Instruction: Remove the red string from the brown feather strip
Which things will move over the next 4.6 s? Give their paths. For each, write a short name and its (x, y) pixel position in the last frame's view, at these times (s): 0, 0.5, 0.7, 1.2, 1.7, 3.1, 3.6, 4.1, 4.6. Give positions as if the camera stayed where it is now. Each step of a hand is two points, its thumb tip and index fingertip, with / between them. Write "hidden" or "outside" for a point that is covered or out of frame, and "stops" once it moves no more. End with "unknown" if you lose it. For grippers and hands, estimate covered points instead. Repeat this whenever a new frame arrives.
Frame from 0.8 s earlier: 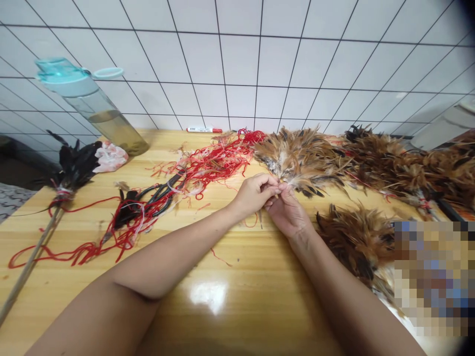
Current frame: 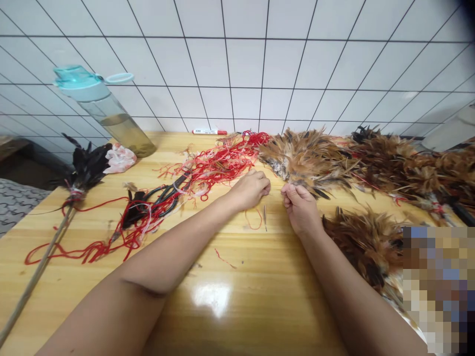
bunch of brown feathers: (291, 178) (289, 182) (287, 181) (286, 177) (249, 195) (293, 177) (292, 177) stops
left hand: (266, 189)/(267, 192) (275, 190)/(272, 193) (276, 192)/(272, 194) (268, 172)/(271, 171) (276, 187)/(276, 185) (278, 176)/(277, 178) (279, 181)/(280, 184) (279, 180)/(281, 180) (290, 189)/(284, 192)
right hand: (286, 184)/(285, 191) (283, 189)/(280, 197) (279, 192)/(277, 202) (278, 190)/(278, 199) (253, 211)/(251, 223) (287, 186)/(280, 194) (283, 187)/(277, 195) (280, 189)/(280, 199) (284, 188)/(284, 200)

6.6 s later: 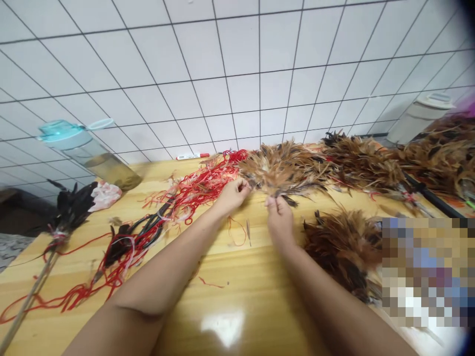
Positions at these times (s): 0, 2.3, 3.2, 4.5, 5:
black-tipped feather: hidden hidden hidden (245, 168) (220, 161)
left hand: (253, 188)/(251, 190) (260, 189)/(255, 191) (264, 194)/(262, 191) (248, 186)/(248, 186) (228, 176)/(228, 176)

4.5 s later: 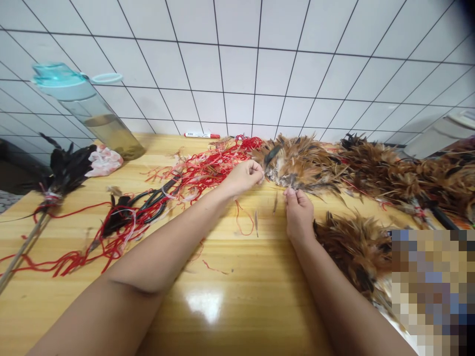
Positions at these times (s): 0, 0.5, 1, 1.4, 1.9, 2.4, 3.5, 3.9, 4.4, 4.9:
bunch of brown feathers: (294, 174) (294, 174) (294, 174) (295, 175) (293, 174) (286, 176) (284, 176) (281, 176) (279, 175) (273, 177)
black-tipped feather: (270, 156) (239, 145) (254, 166) stops
small brown feather: (275, 202) (275, 202) (275, 202) (277, 192) (280, 177) hidden hidden hidden hidden hidden
left hand: (263, 177)/(262, 177) (241, 163)/(241, 163) (266, 184)/(264, 187) (269, 209)/(269, 212) (276, 183)/(276, 180) (280, 189)/(277, 188) (250, 161)/(253, 159) (211, 173)/(215, 172) (186, 153)/(186, 159) (238, 197)/(244, 202)

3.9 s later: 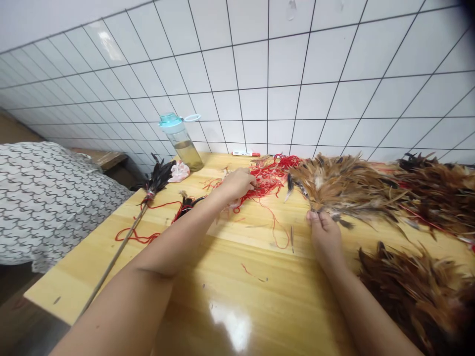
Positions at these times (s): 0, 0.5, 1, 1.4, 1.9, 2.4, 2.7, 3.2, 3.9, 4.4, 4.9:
bunch of brown feathers: (319, 196) (317, 194) (311, 196) (329, 195) (323, 196) stops
thin grey feather: (292, 238) (292, 238) (292, 238) (292, 238) (292, 238) (292, 238) (292, 238) (292, 238) (292, 238) (293, 240) (304, 209)
left hand: (251, 187)/(255, 186) (237, 170)/(237, 175) (275, 211)/(281, 216) (283, 211)/(272, 213) (282, 219)/(279, 222) (316, 206)/(310, 209) (313, 204)/(307, 207) (316, 207)/(309, 209) (312, 209)/(307, 205) (294, 243)/(296, 245) (294, 216)/(297, 220)
right hand: (311, 211)/(308, 221) (311, 212)/(306, 219) (308, 215)/(304, 222) (325, 209)/(318, 217) (316, 212)/(310, 219) (315, 212)/(310, 220) (312, 211)/(310, 221) (312, 214)/(310, 222) (314, 213)/(311, 221) (320, 210)/(315, 219) (316, 211)/(313, 221)

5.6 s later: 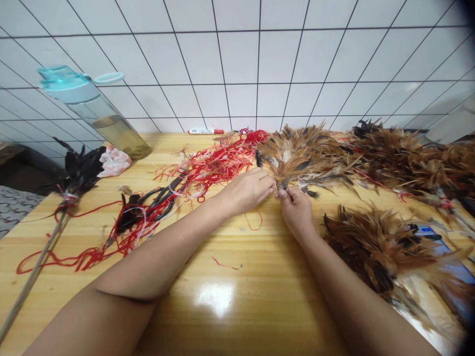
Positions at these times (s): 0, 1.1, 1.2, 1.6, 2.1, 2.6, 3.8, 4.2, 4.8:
bunch of brown feathers: (286, 171) (283, 171) (283, 172) (281, 173) (230, 198) (178, 256) (285, 177) (292, 171) (285, 174)
small dark feather: (312, 194) (312, 194) (312, 194) (312, 194) (312, 194) (308, 197) hidden (272, 179) hidden
left hand: (273, 189)/(271, 191) (281, 188)/(277, 191) (282, 191)/(274, 194) (280, 191)/(268, 196) (278, 187)/(277, 184) (300, 192)/(302, 193) (267, 183)/(267, 183) (282, 186)/(272, 185) (279, 190)/(273, 188)
right hand: (281, 191)/(277, 199) (274, 192)/(275, 202) (273, 192)/(272, 202) (270, 194)/(267, 203) (253, 215)/(240, 212) (222, 256)/(206, 251) (277, 195)/(272, 204) (284, 189)/(278, 197) (276, 192)/(273, 201)

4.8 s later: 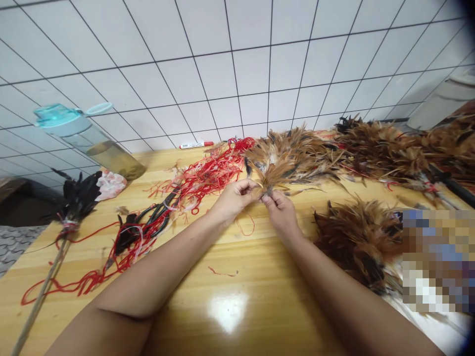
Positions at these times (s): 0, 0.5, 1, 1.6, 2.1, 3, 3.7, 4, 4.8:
bunch of brown feathers: (270, 177) (193, 245) (180, 263) (183, 259) (179, 265) (274, 171) (270, 174) stops
left hand: (265, 193)/(260, 192) (269, 197)/(270, 195) (268, 187)/(268, 189) (285, 198)/(284, 200) (284, 203)/(283, 202) (269, 187)/(259, 192) (267, 193)/(264, 192) (267, 192)/(262, 191) (272, 197)/(262, 198)
right hand: (264, 195)/(262, 204) (228, 245)/(223, 249) (221, 260)/(217, 260) (220, 262)/(218, 262) (220, 264)/(219, 264) (274, 192)/(270, 201) (269, 194)/(265, 200) (269, 193)/(264, 198) (269, 197)/(267, 206)

